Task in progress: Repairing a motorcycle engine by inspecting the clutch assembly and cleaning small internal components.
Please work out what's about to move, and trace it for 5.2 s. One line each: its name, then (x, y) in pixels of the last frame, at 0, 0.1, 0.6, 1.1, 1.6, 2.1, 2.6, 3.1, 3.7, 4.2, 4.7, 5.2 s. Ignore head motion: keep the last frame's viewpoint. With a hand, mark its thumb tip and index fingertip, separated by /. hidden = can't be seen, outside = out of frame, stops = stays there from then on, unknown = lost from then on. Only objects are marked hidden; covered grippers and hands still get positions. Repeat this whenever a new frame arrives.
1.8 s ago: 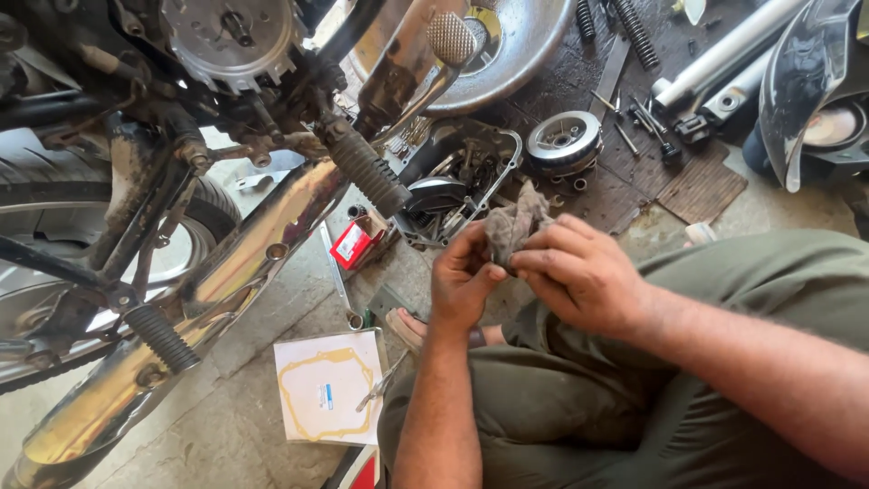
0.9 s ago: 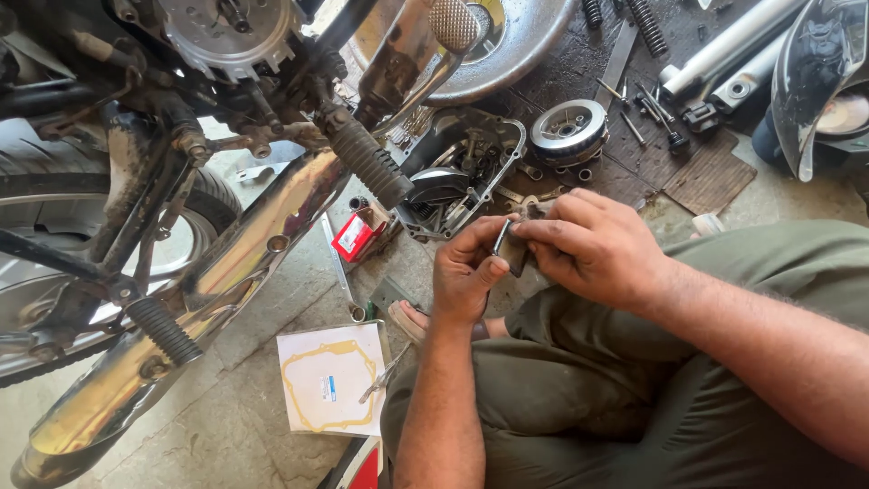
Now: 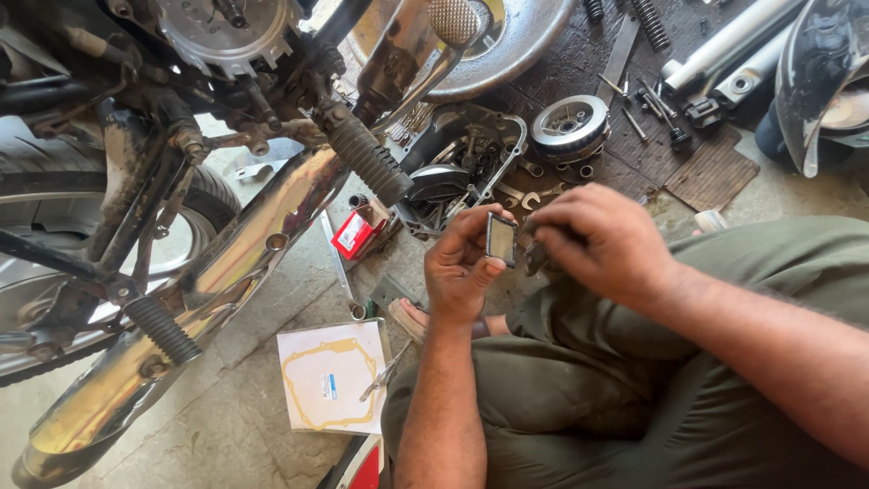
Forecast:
small rectangular mesh oil strainer: (501, 239) (506, 239) (512, 241) (515, 242) (512, 239) (519, 242) (525, 231) (522, 222) (530, 229) (515, 233) (529, 244) (528, 240)
dirty grey-brown rag: (538, 253) (541, 243) (539, 248) (540, 226) (540, 230) (548, 242) (556, 255) (571, 253) (564, 276) (555, 245) (557, 283) (553, 246)
left hand: (504, 264)/(496, 213) (506, 265)/(498, 211) (511, 269)/(505, 213) (513, 269)/(510, 212) (517, 270)/(500, 213) (522, 273)/(510, 216) (538, 256)/(516, 204) (548, 241)/(494, 191) (548, 263)/(514, 198) (528, 265)/(508, 205) (549, 275)/(535, 215) (548, 274)/(529, 210)
right hand: (544, 239)/(539, 220) (548, 231)/(541, 213) (536, 249)/(530, 236) (539, 253)/(530, 244) (536, 266)/(530, 251) (542, 262)/(538, 249) (553, 238)/(554, 227) (549, 213)/(540, 206) (550, 217)/(538, 228) (562, 244)/(552, 228) (552, 248)/(546, 234) (550, 249)/(545, 239)

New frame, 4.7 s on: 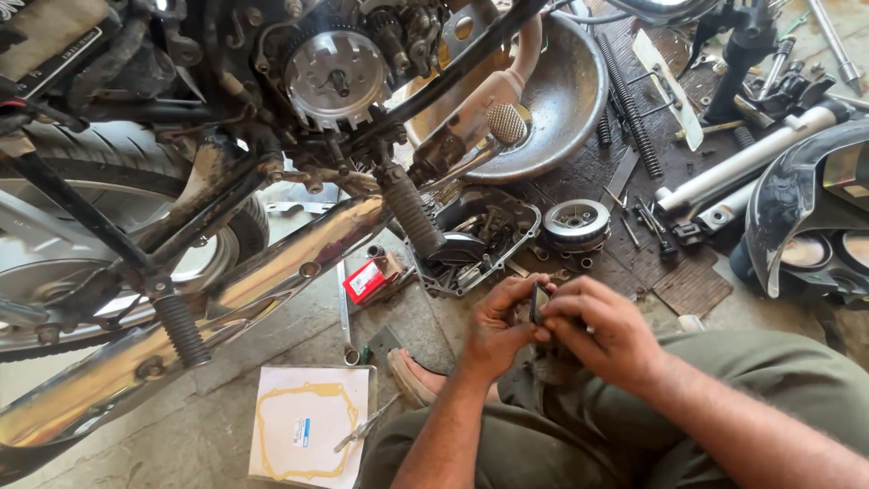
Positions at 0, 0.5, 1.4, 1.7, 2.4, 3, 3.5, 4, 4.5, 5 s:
small rectangular mesh oil strainer: (536, 304) (537, 300) (551, 304) (556, 302) (538, 300) (534, 301) (537, 299) (511, 296) stops
dirty grey-brown rag: (558, 342) (558, 310) (571, 314) (580, 308) (573, 308) (560, 291) (559, 320) (554, 334) (558, 297) (566, 289)
left hand: (551, 335)/(545, 280) (551, 333)/(541, 274) (560, 329)/(554, 278) (563, 330)/(557, 275) (544, 330)/(544, 280) (540, 334)/(542, 280) (545, 336)/(547, 281) (519, 328)/(520, 272) (520, 329)/(525, 273) (514, 326)/(516, 270)
right hand: (557, 310)/(554, 297) (555, 312)/(553, 302) (563, 292)/(560, 280) (570, 283)/(567, 272) (582, 277)/(579, 264) (542, 314)/(548, 300) (547, 309)/(550, 295) (549, 318)/(546, 304) (551, 306)/(552, 296) (542, 329)/(543, 314)

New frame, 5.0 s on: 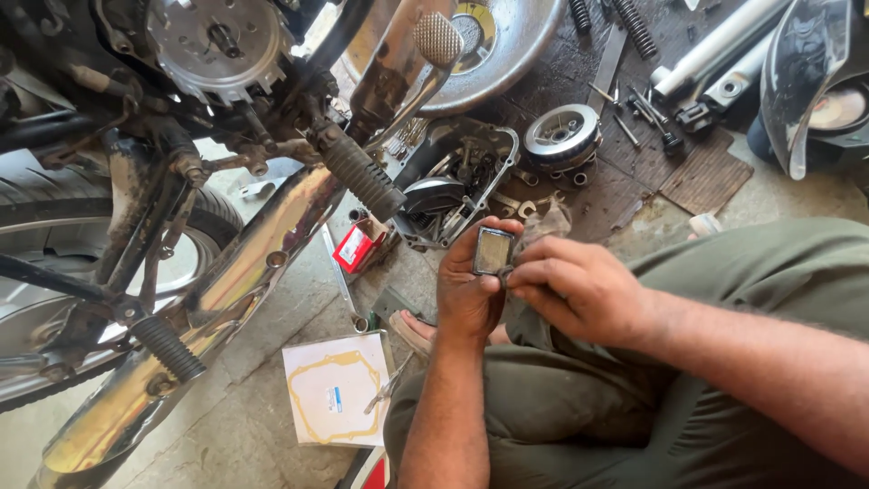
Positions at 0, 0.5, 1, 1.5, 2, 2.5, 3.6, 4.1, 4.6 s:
small rectangular mesh oil strainer: (493, 251) (500, 232) (476, 230) (492, 222) (506, 254) (504, 246) (511, 229) stops
dirty grey-brown rag: (543, 231) (556, 237) (574, 216) (540, 225) (567, 228) (561, 228) (547, 246) stops
left hand: (494, 282)/(491, 219) (489, 240)/(501, 212) (466, 237)/(469, 209) (495, 232)/(486, 205) (526, 261)/(523, 234) (485, 252)/(486, 245) (504, 249)/(487, 224) (498, 245)/(470, 208) (508, 248)/(486, 210)
right hand: (525, 279)/(522, 264) (566, 201)/(557, 189) (600, 155)/(576, 153) (536, 216)/(522, 209) (547, 210)/(547, 198) (547, 215)/(548, 208) (536, 247)/(521, 229) (538, 232)/(524, 222) (550, 224)/(549, 213)

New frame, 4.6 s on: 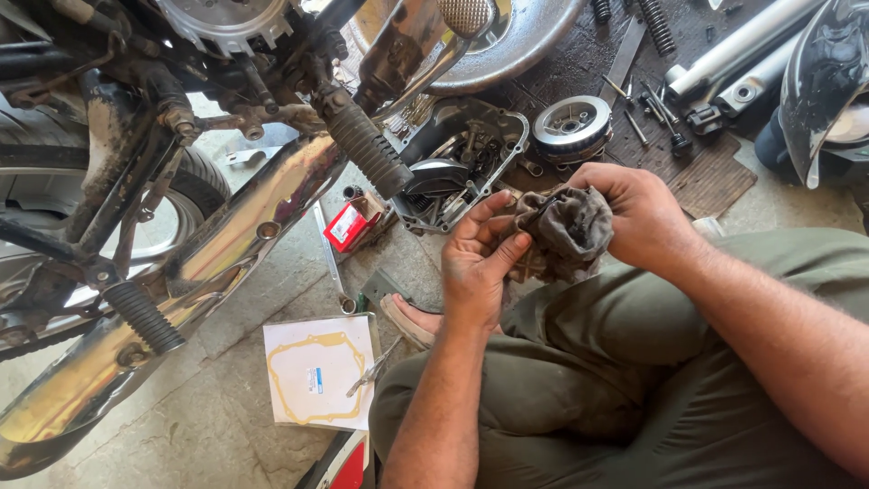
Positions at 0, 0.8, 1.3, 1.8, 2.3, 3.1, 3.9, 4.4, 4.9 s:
small rectangular mesh oil strainer: (530, 211) (524, 208) (520, 206) (530, 210) (518, 210) (496, 204) (491, 199) (531, 211) (534, 212)
dirty grey-brown rag: (565, 232) (557, 255) (584, 217) (573, 222) (559, 232) (553, 233) (587, 184) (574, 232) (574, 221)
left hand: (525, 236)/(505, 194) (530, 241)/(515, 210) (516, 223)/(500, 192) (521, 229)/(517, 223) (491, 223)/(494, 218) (492, 228)/(500, 232) (490, 224)/(498, 225) (521, 234)/(517, 240) (527, 235)/(520, 241)
right hand: (569, 215)/(570, 204) (554, 243)/(551, 233) (576, 196)/(567, 194) (561, 208)/(552, 196) (558, 220)/(547, 206) (559, 210)/(548, 206) (619, 147)/(609, 146) (567, 198)/(561, 212) (557, 210)/(542, 183)

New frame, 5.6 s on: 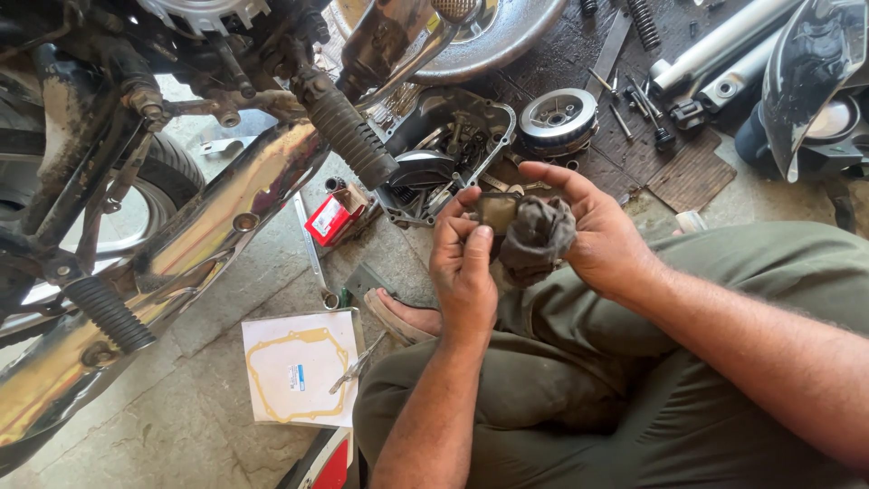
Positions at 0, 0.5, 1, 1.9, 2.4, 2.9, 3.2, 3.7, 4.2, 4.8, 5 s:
small rectangular mesh oil strainer: (497, 213) (516, 222) (507, 215) (504, 216) (517, 212) (502, 200) (522, 211) (470, 203) (498, 202) (496, 130) (418, 58)
dirty grey-brown rag: (536, 235) (548, 214) (542, 227) (540, 210) (539, 220) (545, 206) (551, 214) (657, 178) (661, 225) stops
left hand: (482, 231)/(483, 236) (505, 236)/(495, 234) (494, 227)/(487, 233) (488, 226)/(482, 234) (511, 230)/(502, 234) (494, 224)/(492, 230) (513, 232)/(508, 231) (460, 215)/(461, 216) (492, 217)/(489, 219) (513, 193)/(516, 191) (543, 201)/(533, 196)
right hand: (528, 227)/(523, 169) (563, 205)/(537, 183) (539, 224)/(519, 175) (563, 186)/(556, 144) (540, 207)/(533, 186) (571, 175)/(555, 165) (539, 217)/(542, 204) (654, 117)/(663, 115) (536, 227)/(529, 199) (516, 140)/(508, 157) (434, 54)/(432, 92)

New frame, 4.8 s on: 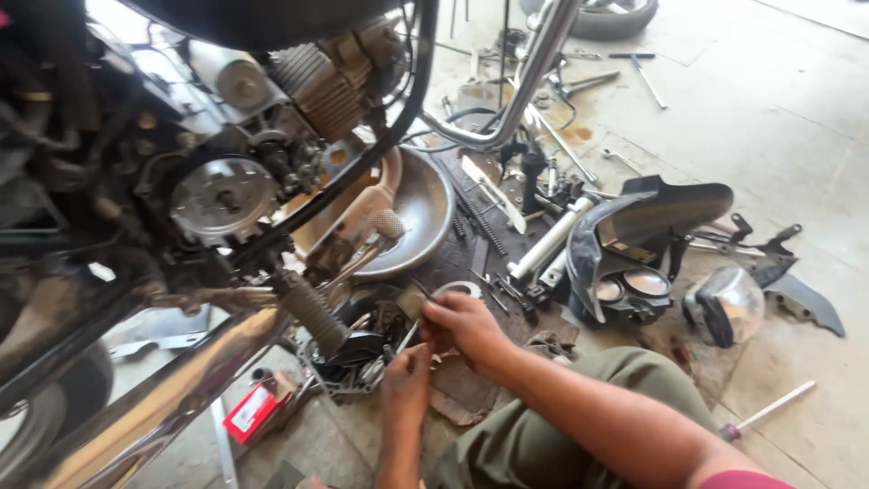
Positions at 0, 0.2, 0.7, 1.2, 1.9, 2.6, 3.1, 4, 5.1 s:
small rectangular mesh oil strainer: (413, 297) (353, 254) (327, 193) (317, 191) (315, 194) hidden hidden hidden hidden
metal clutch cover holding loose parts: (360, 340) (360, 340) (360, 340) (360, 340) (360, 340) (360, 340) (360, 340) (383, 328) (415, 360)
left hand: (428, 346)/(429, 348) (452, 348)/(443, 348) (468, 345)/(455, 351) (471, 346)/(456, 353) (468, 358)/(455, 359) (466, 349)/(456, 354) (422, 344)/(441, 338) (347, 377)/(314, 374) (385, 378)/(381, 359)
right hand: (428, 303)/(423, 316) (365, 252)/(363, 276) (336, 192)/(332, 203) (324, 188)/(319, 199) (310, 219)/(310, 191) (314, 236)/(310, 198) (474, 340)/(458, 321) (445, 297)/(445, 289) (448, 321)/(459, 300)

